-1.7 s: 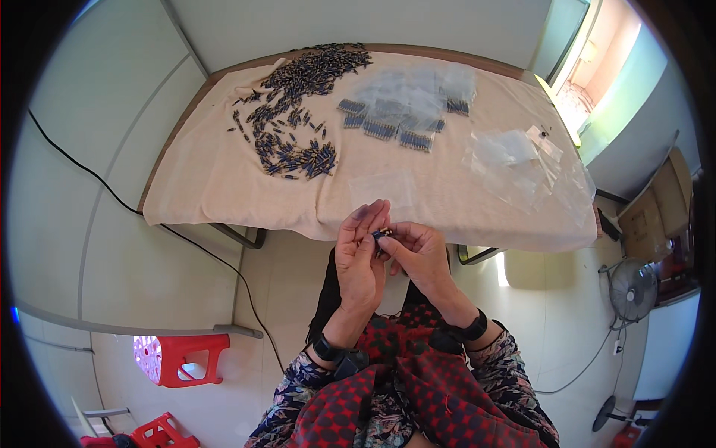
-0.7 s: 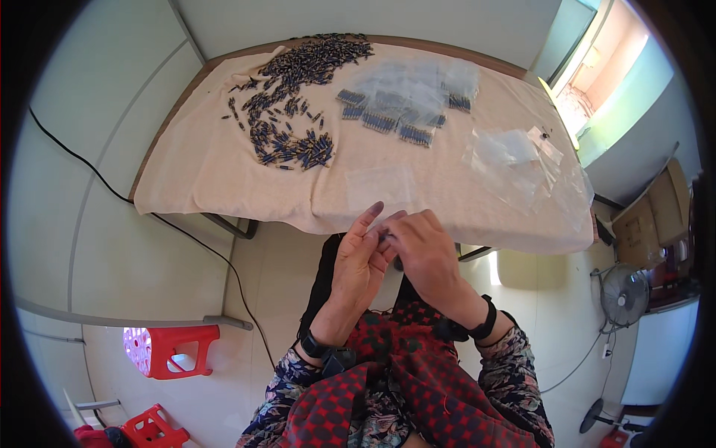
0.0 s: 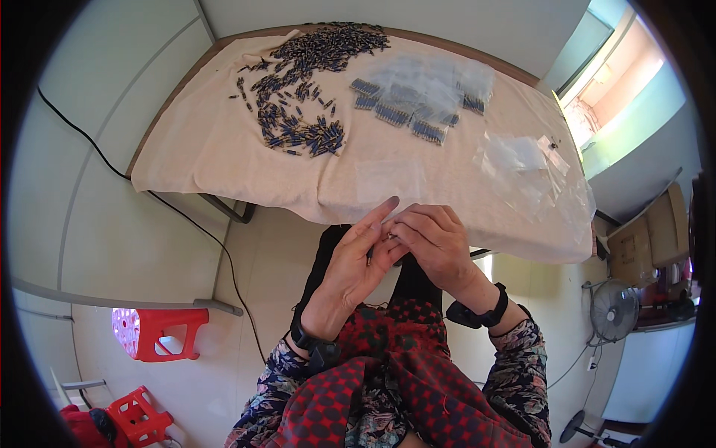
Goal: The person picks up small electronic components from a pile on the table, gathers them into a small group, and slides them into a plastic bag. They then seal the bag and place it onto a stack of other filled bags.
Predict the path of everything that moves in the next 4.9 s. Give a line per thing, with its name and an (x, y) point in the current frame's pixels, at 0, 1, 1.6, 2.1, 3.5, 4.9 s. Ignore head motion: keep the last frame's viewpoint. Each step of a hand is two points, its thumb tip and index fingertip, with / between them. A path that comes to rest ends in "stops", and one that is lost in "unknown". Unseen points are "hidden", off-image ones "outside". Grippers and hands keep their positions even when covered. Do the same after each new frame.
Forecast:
bunch of blue and gold connectors: hidden hidden hidden (403, 224) (394, 252) (404, 233)
left hand: (376, 220)/(396, 200) (367, 211)/(409, 210) (376, 215)/(418, 221) (370, 222)/(386, 217) (390, 246)/(390, 240) (389, 242)/(389, 236)
right hand: (405, 245)/(398, 226) (389, 269)/(378, 256) (392, 274)/(378, 260) (410, 224)/(405, 217) (396, 245)/(379, 235) (415, 233)/(403, 218)

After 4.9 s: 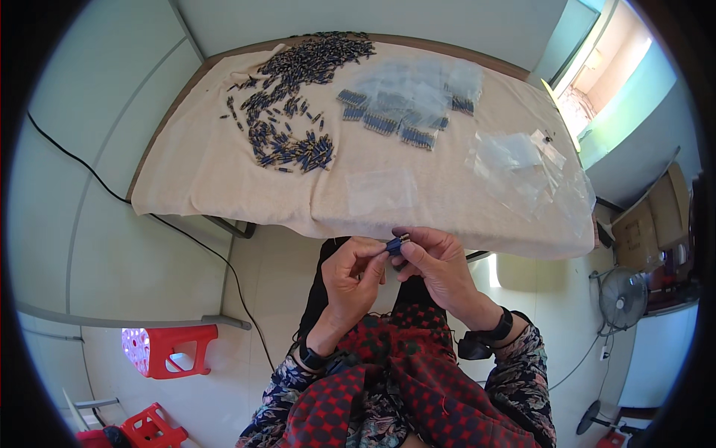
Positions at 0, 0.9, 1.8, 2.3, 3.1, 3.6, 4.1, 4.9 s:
bunch of blue and gold connectors: (396, 244) (420, 234) (420, 186) (415, 188) (408, 191) (418, 182) (396, 189) (390, 197)
left hand: (382, 254)/(381, 248) (405, 248)/(408, 234) (367, 210)/(369, 187) (375, 207)/(372, 183) (402, 198)/(390, 187) (384, 196)/(378, 194) (378, 195)/(377, 198) (382, 203)/(383, 200)
right hand: (407, 243)/(394, 229) (432, 230)/(423, 223) (425, 189)/(421, 181) (418, 191)/(416, 183) (413, 194)/(412, 186) (424, 185)/(421, 177) (404, 190)/(399, 185) (390, 210)/(392, 208)

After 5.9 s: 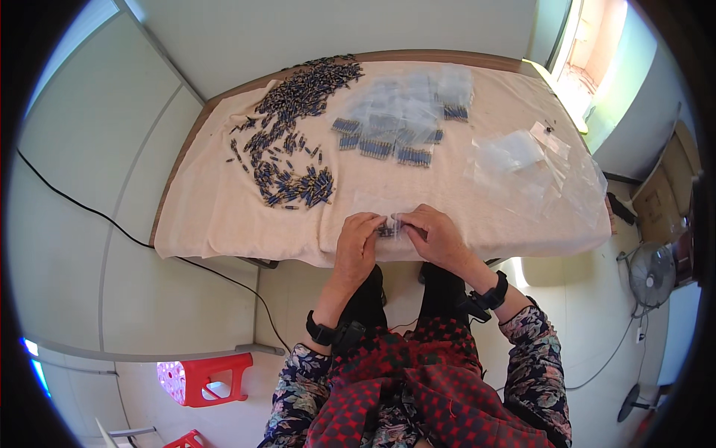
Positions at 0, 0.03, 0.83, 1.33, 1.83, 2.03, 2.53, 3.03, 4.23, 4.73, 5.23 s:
bunch of blue and gold connectors: hidden hidden hidden hidden hidden hidden hidden (328, 189) (332, 205) (330, 207) (364, 231)
left hand: (377, 236)/(381, 216) (377, 236)/(381, 217) (386, 231)/(381, 221) (376, 233)/(375, 217) (379, 234)/(383, 215) (379, 237)/(385, 218) (370, 249)/(376, 234) (359, 254)/(364, 240) (319, 197)/(328, 186) (313, 199)/(326, 187) (345, 220)/(359, 207)
right hand: (408, 229)/(398, 219) (408, 229)/(398, 219) (405, 230)/(400, 223) (405, 226)/(401, 222) (411, 226)/(399, 223) (411, 227)/(403, 222) (361, 190)/(358, 187) (338, 194)/(323, 176) (329, 198)/(326, 196) (349, 188)/(348, 182) (389, 217)/(381, 206)

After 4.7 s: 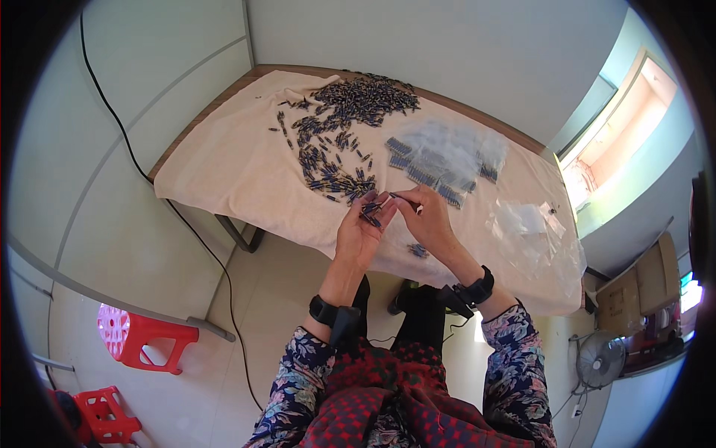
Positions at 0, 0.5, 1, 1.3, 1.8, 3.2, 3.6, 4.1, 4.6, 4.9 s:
bunch of blue and gold connectors: (371, 212) (399, 244) (441, 272) (444, 284) (447, 293) (444, 283) (444, 279) (442, 288) (446, 290) (441, 295)
left hand: (358, 199)/(373, 193) (388, 228)/(401, 221) (428, 267)/(440, 264) (441, 279)/(447, 270) (440, 280)/(457, 274) (434, 279)/(441, 284) (431, 275)/(440, 279) (434, 282)/(438, 290) (445, 291)/(446, 291) (437, 286)/(440, 290)
right hand: (400, 201)/(398, 197) (430, 238)/(425, 227) (457, 276)/(456, 265) (452, 289)/(453, 279) (463, 293)/(463, 282) (448, 288)/(446, 281) (449, 283)/(447, 276) (442, 297)/(443, 287) (449, 299)/(451, 284) (450, 304)/(451, 288)

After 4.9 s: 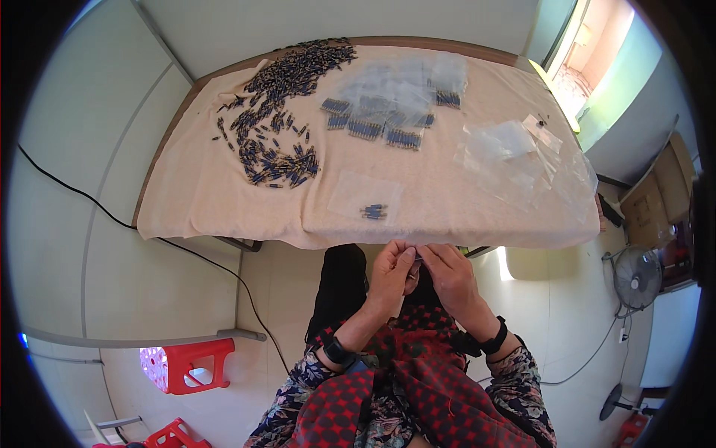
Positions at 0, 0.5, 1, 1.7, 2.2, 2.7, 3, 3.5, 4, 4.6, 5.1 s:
bunch of blue and gold connectors: (415, 255) (415, 250) (411, 246) (409, 203) (401, 194) (392, 196) (386, 201) (381, 200) stops
bunch of blue and gold connectors: hidden hidden hidden hidden hidden hidden hidden hidden (354, 238) (371, 247) (377, 245)
left hand: (408, 246)/(414, 249) (400, 240)/(402, 240) (397, 243)/(397, 240) (364, 217)/(369, 200) (365, 224)/(374, 205) (367, 224)/(377, 204) (367, 224)/(376, 204) (365, 225)/(375, 206) (351, 214)/(367, 211) (352, 218)/(380, 215) (350, 222)/(374, 213)
right hand: (428, 263)/(422, 246) (417, 257)/(414, 241) (419, 246)/(411, 237) (420, 202)/(415, 198) (408, 195)/(405, 192) (398, 199)/(398, 193) (393, 206)/(392, 200) (394, 206)/(389, 200) (404, 207)/(400, 197) (382, 249)/(379, 234) (393, 248)/(388, 239)

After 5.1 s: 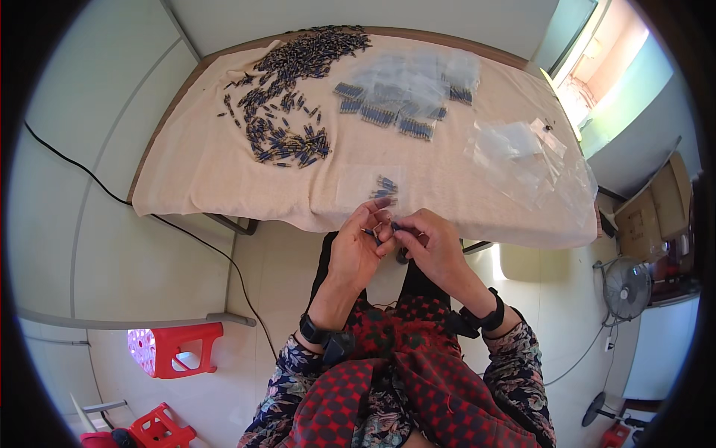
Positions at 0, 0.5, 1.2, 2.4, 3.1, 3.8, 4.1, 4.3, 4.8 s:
bunch of blue and gold connectors: (386, 232) (381, 238) (382, 244) (404, 231) (402, 244) (403, 231) (406, 230) (417, 230) (419, 228)
left hand: (361, 206)/(384, 199) (370, 211)/(387, 205) (376, 222)/(396, 214) (382, 221)/(400, 214) (393, 232)/(394, 232) (391, 228)/(392, 225) (393, 230)/(391, 228) (398, 225)/(398, 216) (383, 198)/(384, 178)
right hand: (401, 235)/(398, 226) (402, 252)/(386, 243) (399, 260)/(389, 251) (408, 236)/(401, 233) (409, 241)/(397, 241) (409, 235)/(403, 220) (417, 230)/(410, 217) (428, 228)/(424, 218) (425, 227)/(424, 222)

